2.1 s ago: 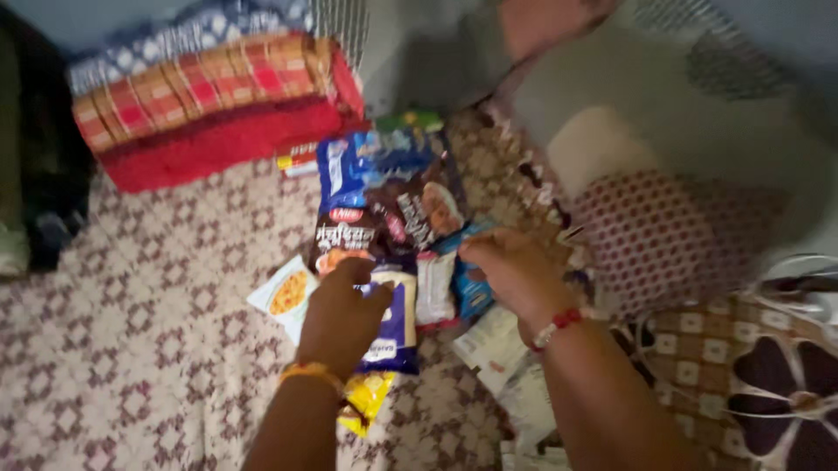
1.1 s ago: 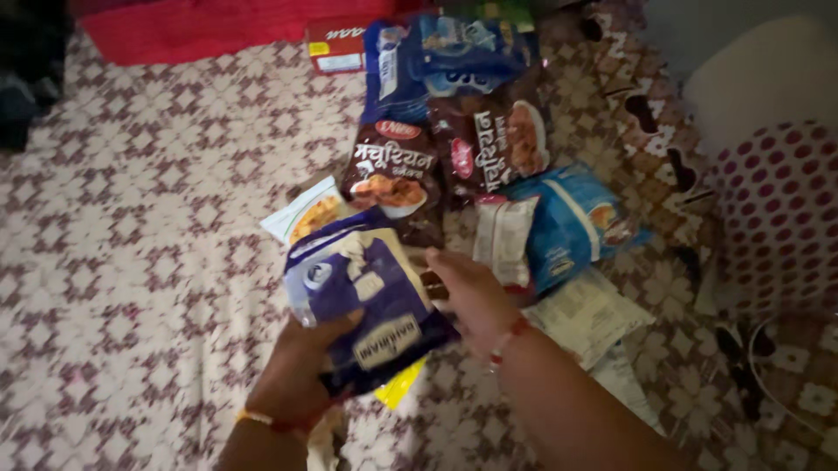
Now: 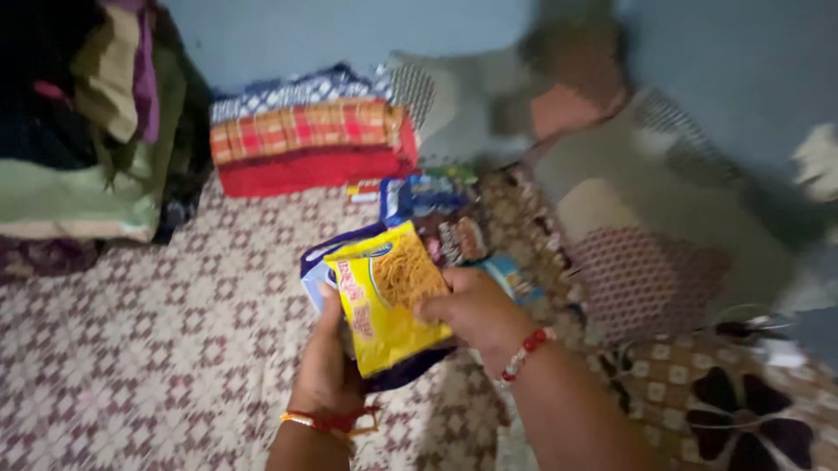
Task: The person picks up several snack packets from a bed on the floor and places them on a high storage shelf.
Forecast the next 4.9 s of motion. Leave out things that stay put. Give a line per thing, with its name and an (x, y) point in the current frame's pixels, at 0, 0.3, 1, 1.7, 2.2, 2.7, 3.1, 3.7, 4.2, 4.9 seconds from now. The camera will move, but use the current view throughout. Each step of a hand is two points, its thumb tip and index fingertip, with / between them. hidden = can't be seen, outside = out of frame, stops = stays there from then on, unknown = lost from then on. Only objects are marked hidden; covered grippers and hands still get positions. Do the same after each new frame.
purple and cream snack packet: (327, 268) (368, 198) hidden hidden hidden hidden hidden hidden hidden hidden
yellow snack packet: (390, 296) (507, 290) hidden hidden hidden hidden hidden hidden hidden hidden
left hand: (340, 293)/(385, 286) (437, 246)/(443, 206) unknown
right hand: (413, 305)/(401, 288) (479, 249)/(483, 233) unknown

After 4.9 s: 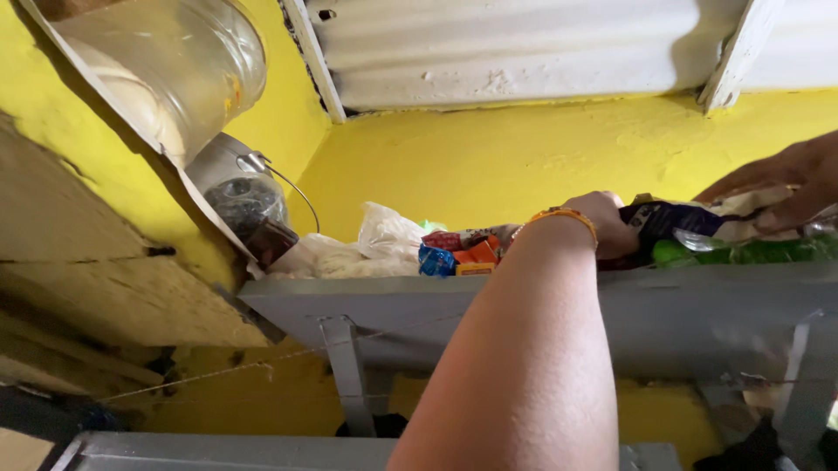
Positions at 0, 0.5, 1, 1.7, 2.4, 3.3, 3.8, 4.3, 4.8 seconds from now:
purple and cream snack packet: (700, 220) (688, 228) (688, 235) (622, 251) (634, 256) outside stops
left hand: (631, 248)/(620, 233) (622, 227)/(633, 220) (620, 230)/(613, 222) (556, 205)/(555, 207) (569, 252)/(556, 246) (525, 168)/(503, 164) (571, 204)/(541, 196) (745, 289)/(687, 238) (752, 326)/(702, 236)
right hand: (753, 227)/(713, 204) (712, 236)/(698, 215) (696, 251)/(688, 241) (623, 242)/(627, 240) (611, 228)/(627, 232) (576, 117)/(572, 170) (655, 191)/(642, 180) (787, 272)/(748, 229) (819, 309)/(766, 205)

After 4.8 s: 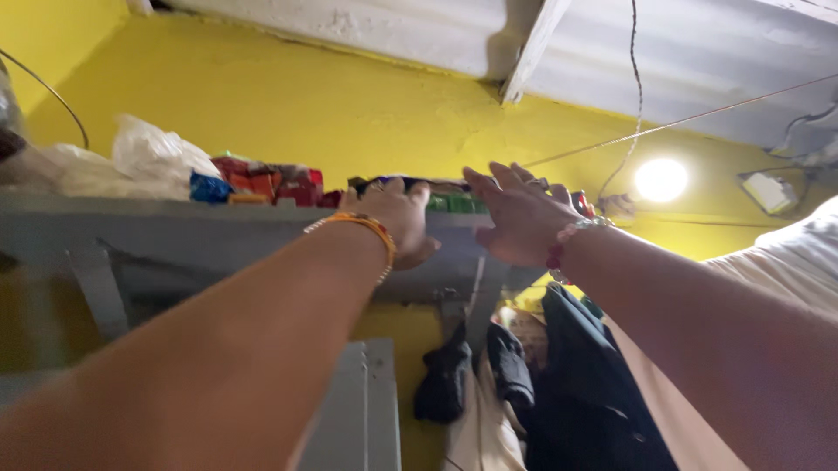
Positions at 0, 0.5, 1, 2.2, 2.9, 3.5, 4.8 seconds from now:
left hand: (435, 246)/(424, 182) (466, 462)/(415, 341) outside unknown
right hand: (476, 237)/(466, 165) (472, 460)/(475, 373) outside unknown

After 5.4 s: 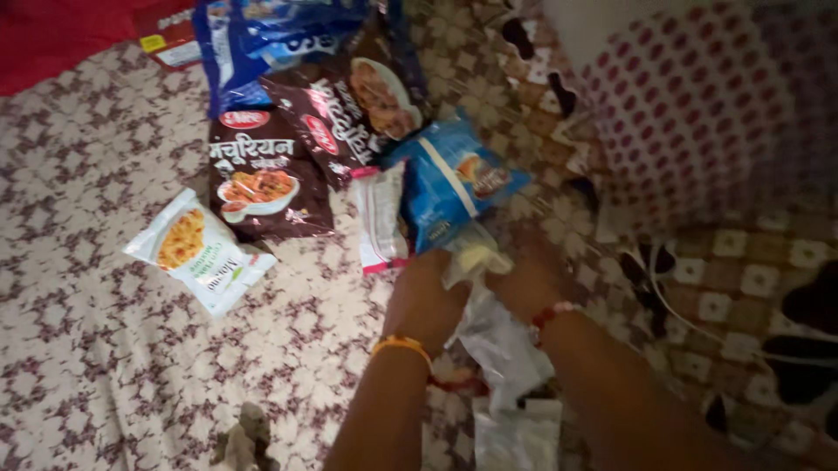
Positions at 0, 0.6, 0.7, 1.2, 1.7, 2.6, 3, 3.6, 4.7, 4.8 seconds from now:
white corn flakes mixture packet: (474, 256) (477, 309) (495, 353) (517, 427) (679, 458) hidden hidden hidden hidden hidden
white corn flakes mixture packet: (519, 438) (519, 438) (519, 438) outside outside hidden hidden hidden hidden hidden
left hand: (469, 285)/(450, 257) (498, 357)/(497, 318) (517, 400)/(516, 358) (535, 423)/(455, 398) (699, 433)/(650, 425) unknown
right hand: (490, 274)/(494, 250) (509, 317)/(506, 287) (529, 368)/(533, 353) (534, 426)/(546, 420) outside/(717, 424) unknown

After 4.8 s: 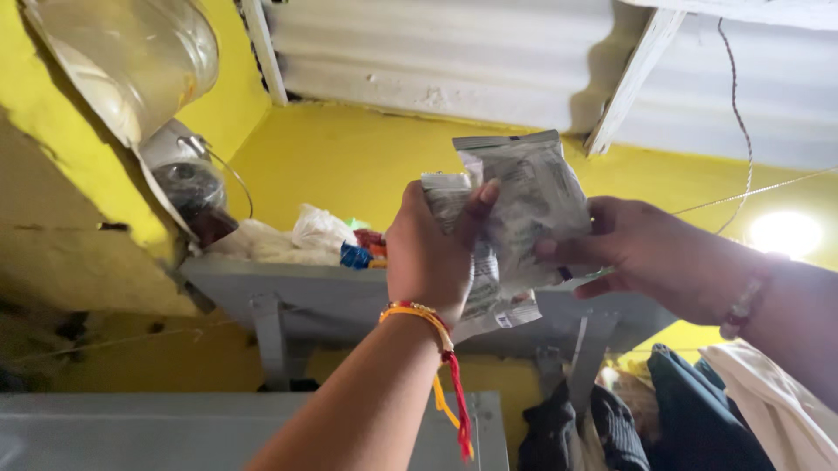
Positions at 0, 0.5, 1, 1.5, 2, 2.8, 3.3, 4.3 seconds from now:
white corn flakes mixture packet: (526, 209) (594, 172) (545, 186) (525, 212) (515, 223) (515, 235) (518, 230) (490, 170)
white corn flakes mixture packet: (478, 268) (469, 169) (480, 186) (473, 215) (474, 231) (477, 237) (469, 238) (454, 240)
left hand: (494, 187)/(451, 200) (476, 128)/(454, 122) (464, 182)/(451, 164) (442, 215)/(446, 205) (442, 239)/(446, 240) (462, 238)/(454, 243) (474, 239)/(461, 243) (386, 234)/(382, 221)
right hand: (544, 243)/(548, 236) (623, 202)/(645, 151) (576, 182)/(566, 167) (547, 205)/(545, 198) (519, 206)/(523, 208) (545, 235)/(514, 220) (538, 226)/(521, 219) (513, 148)/(520, 147)

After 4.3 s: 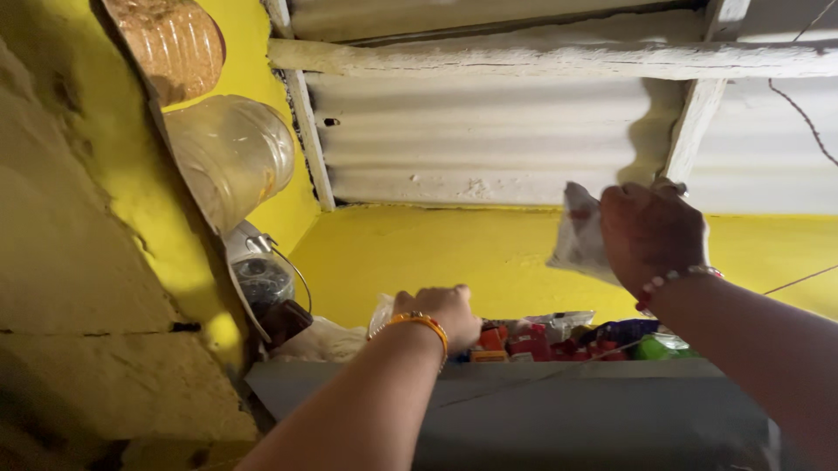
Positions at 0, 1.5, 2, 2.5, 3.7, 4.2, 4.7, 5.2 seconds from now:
white corn flakes mixture packet: (585, 238) (524, 318) (537, 314) (542, 319) hidden (743, 296) hidden hidden
left hand: (472, 323)/(461, 309) (487, 310)/(480, 296) (494, 322)/(490, 308) (499, 321)/(502, 305) (480, 275)/(466, 246) (308, 373)/(285, 318) unknown
right hand: (612, 210)/(619, 209) (569, 334)/(564, 330) (568, 310)/(575, 309) (569, 303)/(559, 299) (501, 245)/(486, 254) (349, 268)/(309, 260) unknown

